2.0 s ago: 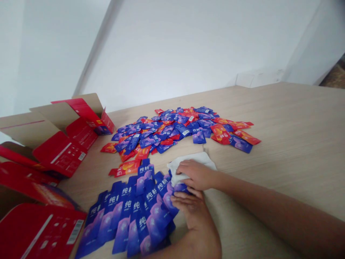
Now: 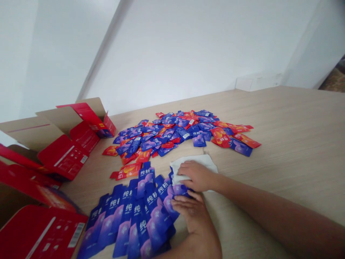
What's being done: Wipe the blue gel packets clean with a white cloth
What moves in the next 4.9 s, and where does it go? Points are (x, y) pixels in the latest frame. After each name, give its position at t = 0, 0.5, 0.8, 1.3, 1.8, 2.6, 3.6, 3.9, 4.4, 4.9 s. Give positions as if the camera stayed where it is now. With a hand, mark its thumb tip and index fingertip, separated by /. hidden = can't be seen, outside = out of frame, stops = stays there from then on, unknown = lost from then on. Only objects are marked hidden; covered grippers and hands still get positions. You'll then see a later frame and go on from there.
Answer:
white cloth: (191, 167) (187, 172) (189, 168) (188, 168) (187, 169) (192, 163) (191, 163) (187, 171) stops
right hand: (183, 184)/(180, 179) (183, 193)/(179, 188) (184, 187)/(180, 183) (184, 188)/(177, 180) (185, 187)/(180, 185) (185, 177)/(181, 175) (186, 178)/(181, 176) (186, 194)/(180, 190) stops

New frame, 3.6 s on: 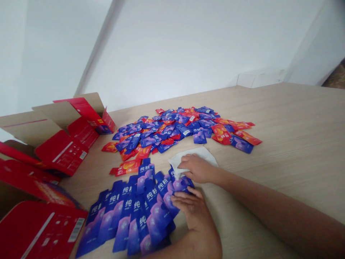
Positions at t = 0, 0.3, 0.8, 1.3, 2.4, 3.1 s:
white cloth: (191, 160) (187, 168) (186, 169) (186, 168) (187, 168) (189, 162)
right hand: (185, 175)/(181, 172) (185, 190)/(180, 186) (185, 191)/(178, 187) (185, 189)/(178, 186) (185, 189)/(177, 186) (184, 180)/(179, 176)

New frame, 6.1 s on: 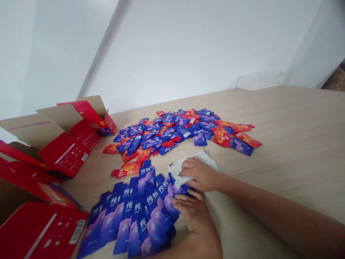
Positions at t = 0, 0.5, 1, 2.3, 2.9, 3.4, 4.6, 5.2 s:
white cloth: (190, 165) (189, 167) (191, 163) (190, 163) (215, 161) (216, 159) (215, 163) (218, 153)
blue gel packet with purple print: (200, 140) (200, 140) (200, 140) (200, 140) (200, 140) (199, 140) (200, 147) (200, 175)
left hand: (190, 204)/(184, 194) (190, 205)/(183, 196) (190, 204)/(185, 194) (191, 205)/(187, 193) (195, 202)/(192, 194) (192, 203)/(190, 193) (189, 202)/(186, 193) (188, 203)/(185, 191)
right hand: (187, 184)/(180, 180) (187, 187)/(181, 185) (188, 183)/(182, 180) (185, 181)/(180, 176) (197, 151)/(200, 147) (197, 154)/(199, 148) (194, 161)/(194, 149) (204, 139)/(205, 135)

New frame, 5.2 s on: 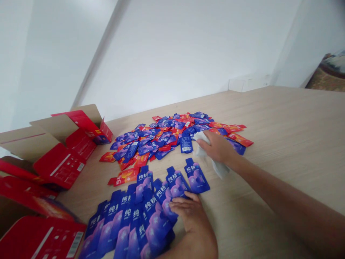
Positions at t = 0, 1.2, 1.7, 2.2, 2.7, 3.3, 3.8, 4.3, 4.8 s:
white cloth: (211, 155) (207, 167) (207, 167) (206, 163) (203, 163) (201, 171) (201, 167) stops
blue gel packet with purple print: (197, 177) (196, 181) (197, 182) (195, 181) (193, 182) stops
left hand: (186, 206)/(183, 194) (183, 198)/(189, 192) (194, 202)/(195, 185) (194, 206)/(193, 187) (192, 203)/(192, 188) (192, 201)/(190, 189) (193, 200)/(193, 188) (193, 204)/(191, 189) (192, 203)/(190, 190)
right hand: (198, 141)/(199, 138) (193, 174)/(192, 166) (195, 175)/(191, 167) (194, 174)/(190, 167) (192, 175)/(187, 169) (193, 181)/(189, 176) (191, 177)/(188, 173) (191, 177)/(187, 172) (191, 174)/(187, 169)

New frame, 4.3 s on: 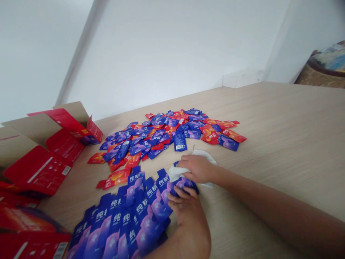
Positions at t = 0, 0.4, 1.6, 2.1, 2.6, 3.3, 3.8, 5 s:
white cloth: (194, 165) (195, 163) (193, 171) (192, 171) (191, 171) (194, 163) stops
right hand: (184, 176)/(180, 171) (185, 173)/(180, 168) (184, 181)/(181, 177) (184, 183)/(181, 178) (183, 182)/(179, 177) (184, 174)/(180, 168) stops

